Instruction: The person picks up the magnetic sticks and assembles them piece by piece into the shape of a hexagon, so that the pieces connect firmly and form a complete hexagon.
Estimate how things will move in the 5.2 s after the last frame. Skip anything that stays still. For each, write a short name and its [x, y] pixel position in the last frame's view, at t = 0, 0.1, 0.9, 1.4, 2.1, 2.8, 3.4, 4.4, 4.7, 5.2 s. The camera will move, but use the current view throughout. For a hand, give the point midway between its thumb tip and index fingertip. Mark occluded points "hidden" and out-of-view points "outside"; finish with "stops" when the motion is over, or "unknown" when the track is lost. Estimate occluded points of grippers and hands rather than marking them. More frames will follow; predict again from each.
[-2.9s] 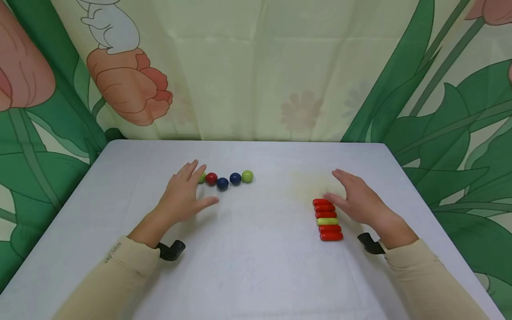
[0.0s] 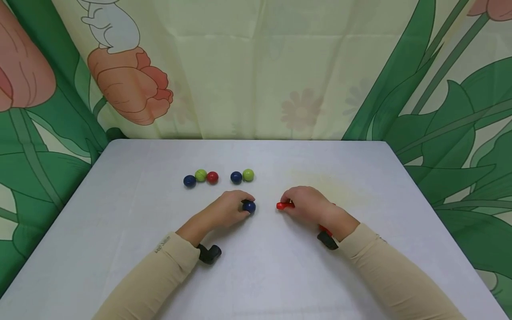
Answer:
dark blue magnetic ball: [250, 207] [251, 207] [257, 210] [258, 210] [253, 212] [247, 214] [245, 214] [224, 210] [219, 210] [215, 208]
red magnetic stick: [285, 205] [283, 206] [277, 209] [273, 210] [269, 212] [262, 214] [259, 215] [236, 213] [232, 212] [228, 211]
left hand: [253, 208] [254, 208] [262, 212] [263, 213] [258, 214] [253, 217] [256, 216] [236, 214] [231, 213] [227, 213]
right hand: [285, 209] [285, 209] [277, 211] [274, 212] [275, 213] [269, 215] [266, 217] [269, 199] [264, 188] [252, 177]

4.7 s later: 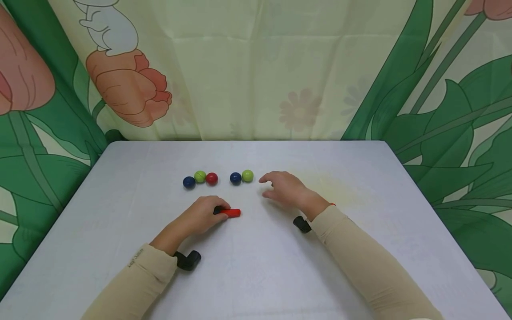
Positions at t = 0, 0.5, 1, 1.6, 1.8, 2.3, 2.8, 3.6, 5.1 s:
red magnetic stick: [231, 213] [227, 212] [227, 212] [226, 213] [226, 212] [225, 212] [224, 212] [222, 213] [218, 212]
light green magnetic ball: [247, 176] [247, 176] [248, 180] [247, 187] [250, 191] [253, 202] [249, 209] [237, 209] [229, 211]
right hand: [264, 189] [251, 178] [251, 178] [249, 186] [252, 189] [255, 202] [250, 209] [239, 209] [243, 206]

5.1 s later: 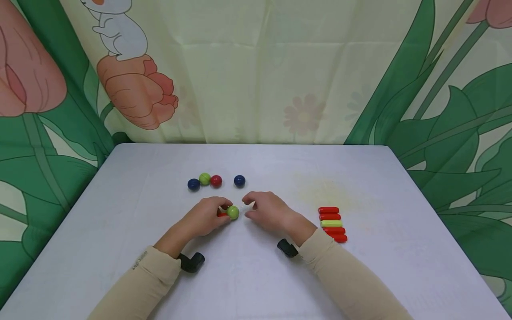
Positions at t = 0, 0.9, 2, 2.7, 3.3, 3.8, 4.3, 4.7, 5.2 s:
red magnetic stick: [222, 214] [216, 211] hidden [213, 210] stops
light green magnetic ball: [233, 212] [226, 210] [222, 209] stops
red magnetic stick: [329, 210] [329, 210] [324, 205] [311, 202] [287, 199] [262, 204] [248, 206] [242, 208] [236, 209]
left hand: [234, 214] [227, 212] stops
right hand: [247, 208] [318, 200] [330, 208] [316, 203] [292, 200] [267, 204] [251, 207] [245, 210] [239, 210]

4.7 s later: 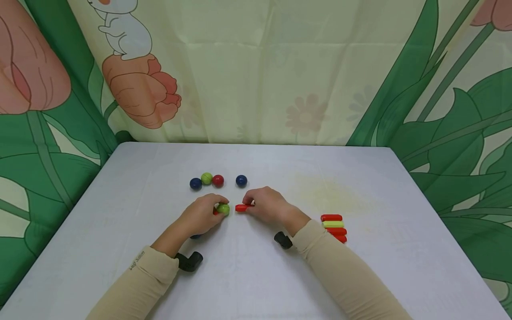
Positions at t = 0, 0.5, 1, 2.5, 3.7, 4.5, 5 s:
dark blue magnetic ball: [195, 236] [196, 237] [192, 238] [185, 243] [183, 242] [184, 242] [188, 246]
red magnetic stick: [216, 212] [216, 214] hidden hidden hidden hidden [197, 235]
light green magnetic ball: [223, 210] [223, 210] [219, 210] [213, 211] stops
red magnetic stick: [244, 208] [238, 209] [233, 209] [225, 209] stops
dark blue magnetic ball: [242, 181] [242, 181] [242, 181] [244, 194] [243, 206] stops
right hand: [246, 210] [241, 210] [240, 204] [244, 193] [244, 206] [241, 208] [241, 208]

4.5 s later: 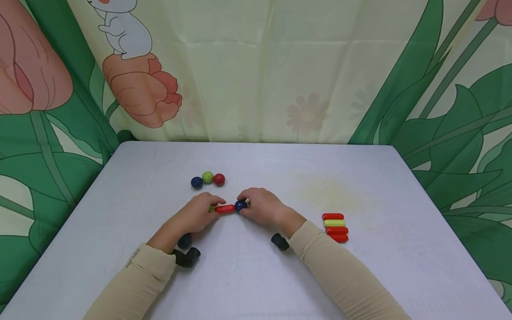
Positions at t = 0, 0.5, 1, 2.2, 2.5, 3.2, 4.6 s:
dark blue magnetic ball: [185, 241] [189, 245] [199, 252] [202, 250] [196, 254] stops
red magnetic stick: [225, 209] [225, 210] [223, 212] [222, 212] [219, 213] [213, 215] [213, 215]
dark blue magnetic ball: [240, 206] [241, 207] [238, 209] [234, 212] [231, 213] [226, 214] [226, 214]
right hand: [241, 207] [241, 207] [239, 209] [237, 212] [232, 200] [223, 184] [326, 209]

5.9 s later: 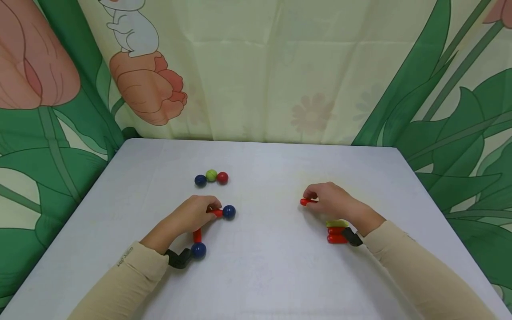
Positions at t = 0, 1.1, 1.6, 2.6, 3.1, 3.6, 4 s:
red magnetic stick: [197, 235] [197, 235] [197, 235] [197, 235] [190, 236] [189, 243] [190, 244]
dark blue magnetic ball: [229, 212] [229, 212] [229, 212] [230, 209] [220, 209] [214, 208] [212, 208]
red magnetic stick: [309, 202] [249, 210] [243, 211] [245, 210] [235, 209] [229, 207] [227, 209]
left hand: [220, 215] [220, 216] [221, 216] [237, 210] [228, 212] [221, 213] [219, 213]
right hand: [308, 205] [248, 212] [242, 213] [255, 207] [247, 199] [233, 184] [226, 178]

